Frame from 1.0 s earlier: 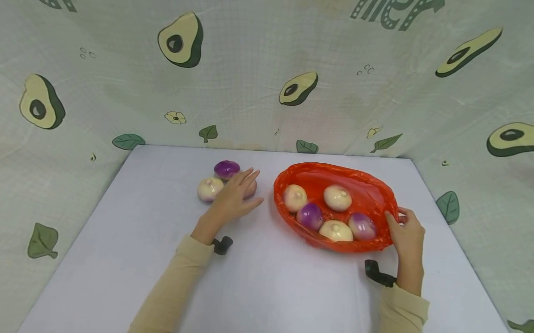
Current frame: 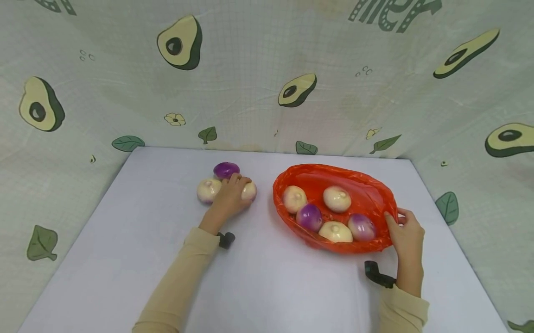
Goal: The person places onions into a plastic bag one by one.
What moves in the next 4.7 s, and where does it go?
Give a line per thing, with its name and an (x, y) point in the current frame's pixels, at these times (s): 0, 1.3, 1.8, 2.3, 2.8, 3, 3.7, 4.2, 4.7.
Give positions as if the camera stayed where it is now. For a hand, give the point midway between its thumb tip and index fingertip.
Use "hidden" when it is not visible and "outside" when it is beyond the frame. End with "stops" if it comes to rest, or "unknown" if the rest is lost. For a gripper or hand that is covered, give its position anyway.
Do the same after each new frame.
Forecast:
white and purple onion: (245, 191) (248, 183) (260, 178) (282, 182) (309, 195) (319, 203) (336, 211) (333, 209) (331, 209)
left hand: (250, 191) (254, 184) (264, 179) (288, 184) (316, 198) (327, 205) (341, 215) (337, 216) (330, 211)

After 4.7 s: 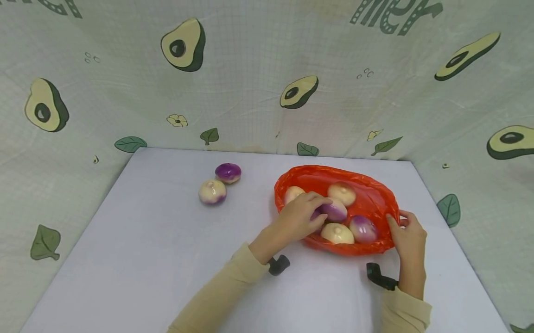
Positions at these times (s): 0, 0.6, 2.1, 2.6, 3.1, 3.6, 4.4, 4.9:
left hand: (332, 212) (308, 204) (234, 192) (222, 191) (214, 189) stops

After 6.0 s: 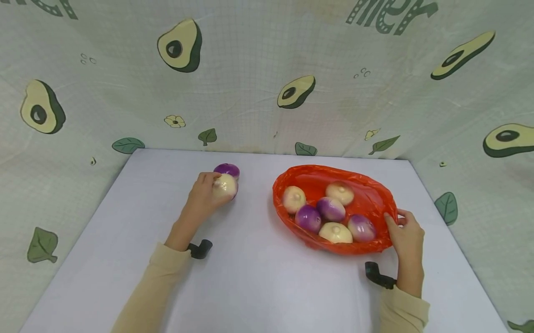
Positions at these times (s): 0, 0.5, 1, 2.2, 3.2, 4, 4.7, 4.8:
white and purple onion: (223, 187) (241, 184) (265, 185) (316, 195) (322, 206) (327, 212) (317, 206) (317, 206)
left hand: (224, 186) (241, 186) (266, 188) (322, 193) (323, 208) (323, 218) (308, 198) (302, 194)

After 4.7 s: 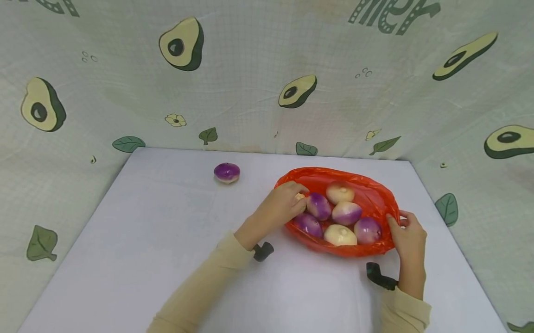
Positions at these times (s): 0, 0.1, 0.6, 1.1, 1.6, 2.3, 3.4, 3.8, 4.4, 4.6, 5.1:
purple-topped onion: (227, 173) (227, 173) (227, 173) (227, 173) (228, 172) (230, 170) (233, 178) (235, 181) (251, 177) (262, 177) (289, 185)
left hand: (309, 198) (303, 194) (269, 180) (242, 171) (232, 170) (231, 168) (233, 177) (235, 180) (252, 178) (262, 179) (291, 186)

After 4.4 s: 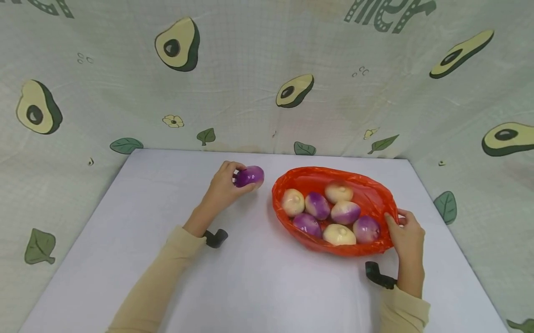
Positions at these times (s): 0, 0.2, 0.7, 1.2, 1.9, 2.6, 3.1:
purple-topped onion: (249, 178) (259, 177) (286, 185) (303, 191) (305, 192) (309, 185) (308, 185)
left hand: (250, 178) (260, 179) (288, 185) (308, 192) stops

